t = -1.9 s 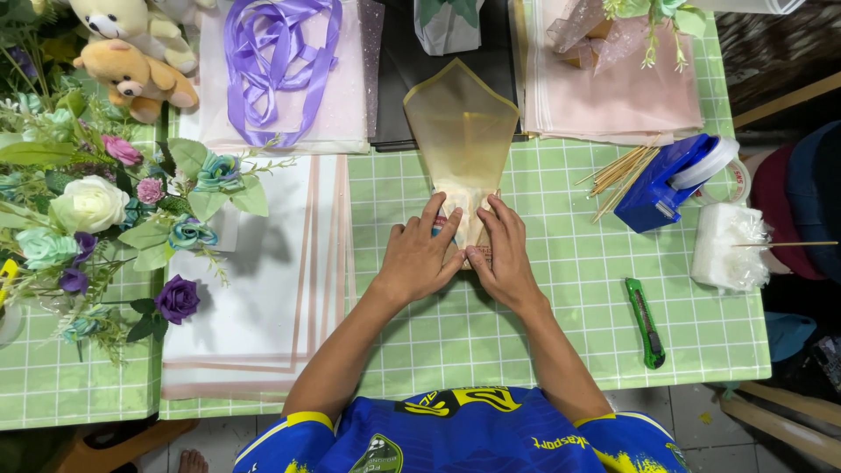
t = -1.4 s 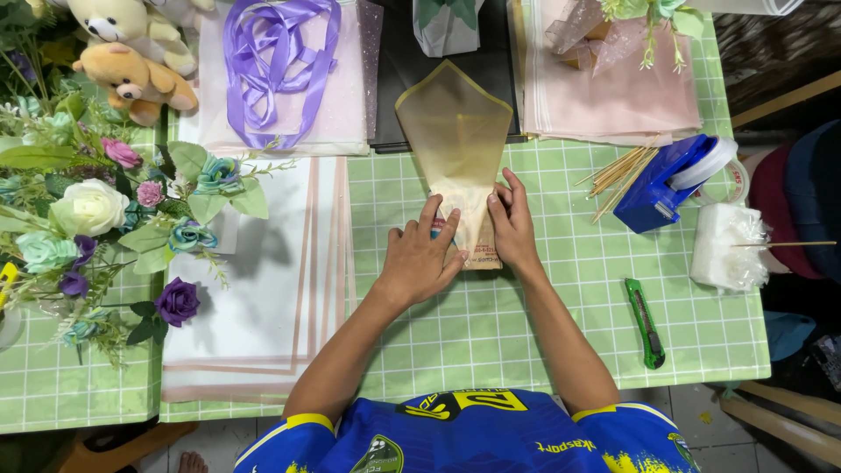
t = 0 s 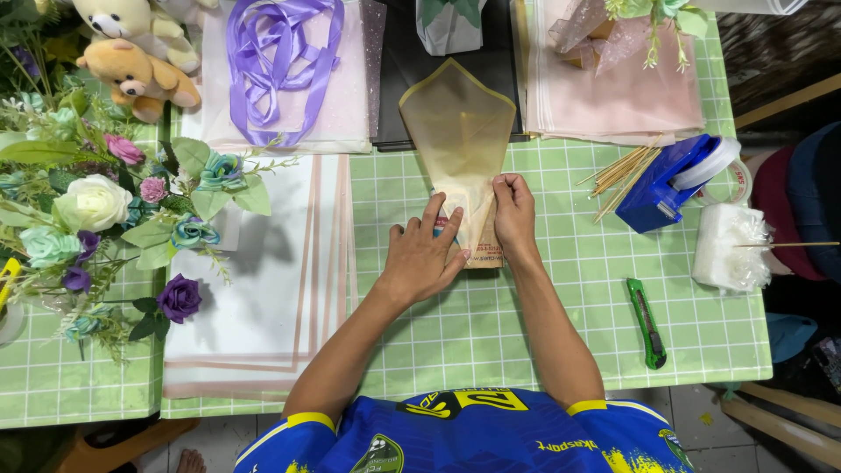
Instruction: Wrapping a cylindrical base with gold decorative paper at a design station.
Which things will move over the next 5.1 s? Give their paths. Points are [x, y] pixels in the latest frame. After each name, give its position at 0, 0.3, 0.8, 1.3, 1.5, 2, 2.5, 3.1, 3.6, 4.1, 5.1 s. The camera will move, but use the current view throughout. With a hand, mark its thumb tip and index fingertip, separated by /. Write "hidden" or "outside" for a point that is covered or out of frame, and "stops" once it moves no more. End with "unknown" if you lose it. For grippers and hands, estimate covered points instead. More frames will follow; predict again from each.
left hand: [468, 252]/[459, 213] [467, 253]/[461, 213] [467, 253]/[461, 215] [469, 252]/[462, 213] [469, 252]/[462, 213] [469, 257]/[461, 213] [469, 256]/[462, 213] [470, 255]/[462, 213] [467, 256]/[474, 210] stops
right hand: [497, 180]/[491, 183] [498, 180]/[492, 184] [519, 186]/[515, 181] [693, 190]/[688, 195] [675, 194]/[664, 207] [692, 192]/[684, 199] [682, 194]/[698, 201] [657, 215]/[657, 226] [651, 218]/[651, 218] [605, 210]/[605, 208] [490, 204]/[486, 204]

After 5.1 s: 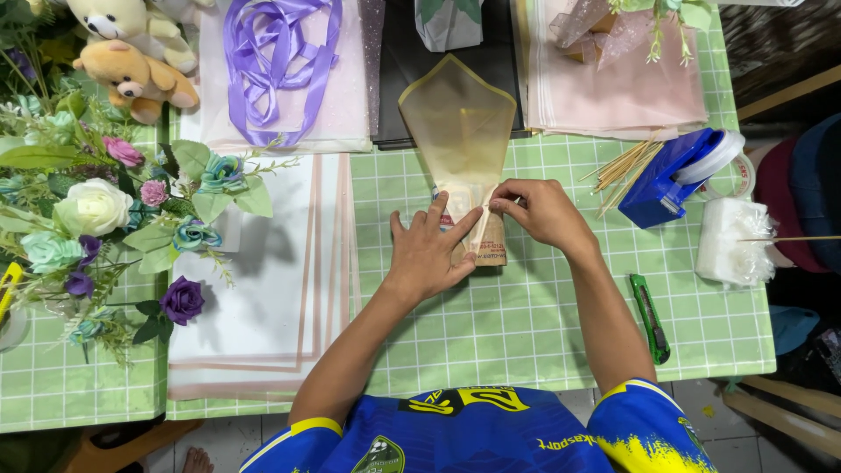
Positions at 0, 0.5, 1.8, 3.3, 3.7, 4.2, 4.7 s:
left hand: [470, 257]/[479, 210] [471, 258]/[479, 209] [470, 257]/[479, 209] [468, 257]/[478, 209] [468, 258]/[478, 210] [469, 258]/[477, 210] [469, 258]/[459, 217]
right hand: [494, 202]/[489, 203] [497, 206]/[490, 200] [493, 207]/[511, 187] [495, 201]/[502, 187] [489, 202]/[500, 186] [510, 194]/[503, 188] [603, 203]/[611, 193]

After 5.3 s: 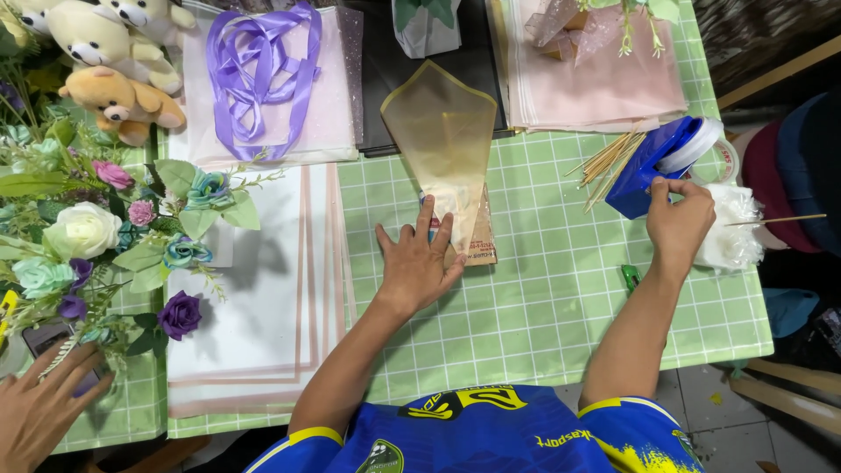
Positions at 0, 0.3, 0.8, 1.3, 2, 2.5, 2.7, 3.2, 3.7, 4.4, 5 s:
left hand: [466, 256]/[450, 215] [465, 256]/[450, 215] [466, 256]/[449, 215] [466, 256]/[450, 215] [464, 257]/[449, 219] [463, 256]/[449, 230] [461, 257]/[449, 232] stops
right hand: [663, 178]/[656, 188] [676, 177]/[671, 181] [671, 179]/[687, 180] [646, 200]/[656, 209] [640, 206]/[640, 205] [613, 207]/[614, 207] [583, 195]/[584, 193] [452, 206]/[445, 205] [434, 214]/[429, 212] [436, 215]/[431, 214] [434, 214]/[433, 196]

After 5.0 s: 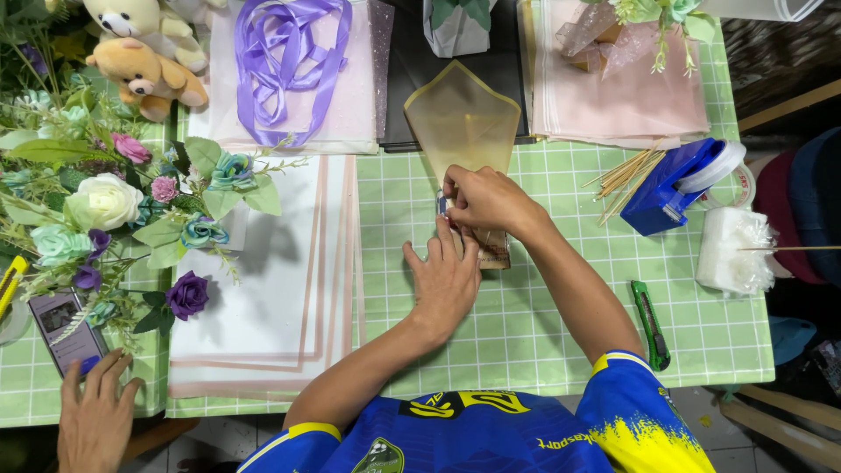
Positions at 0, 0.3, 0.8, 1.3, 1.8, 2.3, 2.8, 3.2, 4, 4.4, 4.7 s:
gold translucent wrapping paper: [463, 138] [463, 138] [462, 138] [463, 140] [462, 140] [463, 141] [467, 141] [470, 156] [496, 131] [471, 123] [460, 138]
printed cardboard cylindrical base: [476, 236] [476, 235] [475, 236] [472, 235] [472, 235] [473, 236] [476, 234] [463, 241] [453, 233] [464, 231] [460, 231]
left hand: [475, 260]/[465, 240] [475, 262]/[466, 233] [474, 262]/[466, 232] [472, 260]/[464, 235] [474, 260]/[465, 238] [477, 260]/[466, 232] [481, 260]/[448, 210] [488, 263]/[448, 205] [468, 231]/[431, 173] [458, 227]/[439, 198] [459, 218]/[438, 192]
right hand: [451, 216]/[451, 197] [456, 213]/[465, 195] [467, 202]/[459, 196] [467, 229]/[456, 219] [470, 229]/[454, 217] [474, 230]/[457, 218] [510, 210]/[505, 198] [484, 235]/[507, 194] [465, 218]/[479, 171] [495, 202]/[503, 181] [492, 202]/[504, 178]

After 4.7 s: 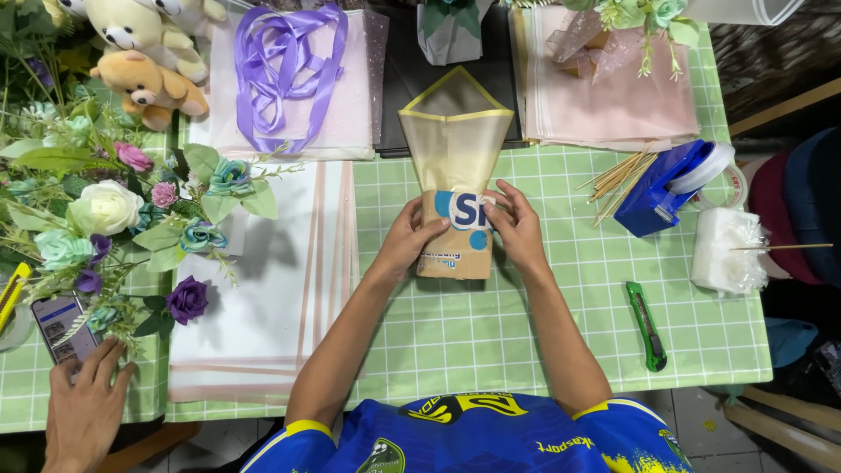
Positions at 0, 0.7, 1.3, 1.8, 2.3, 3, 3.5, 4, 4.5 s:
gold translucent wrapping paper: [455, 143] [442, 150] [459, 152] [455, 156] [448, 151] [444, 152] [418, 140] [349, 120] [351, 124]
printed cardboard cylindrical base: [456, 234] [462, 250] [466, 256] [465, 254] [459, 248] [455, 248] [441, 246] [391, 219] [386, 217]
left hand: [454, 220]/[434, 196] [444, 252]/[436, 192] [445, 272]/[437, 186] [448, 266]/[435, 184] [444, 240]/[427, 194] [440, 233]/[415, 198] [425, 240]/[396, 189] [369, 208]/[334, 176] [362, 203]/[328, 181]
right hand: [487, 205]/[499, 182] [495, 215]/[488, 193] [498, 237]/[487, 186] [498, 226]/[486, 187] [486, 207]/[481, 190] [477, 213]/[484, 193] [459, 214]/[462, 190] [400, 192]/[409, 156] [399, 193]/[410, 161]

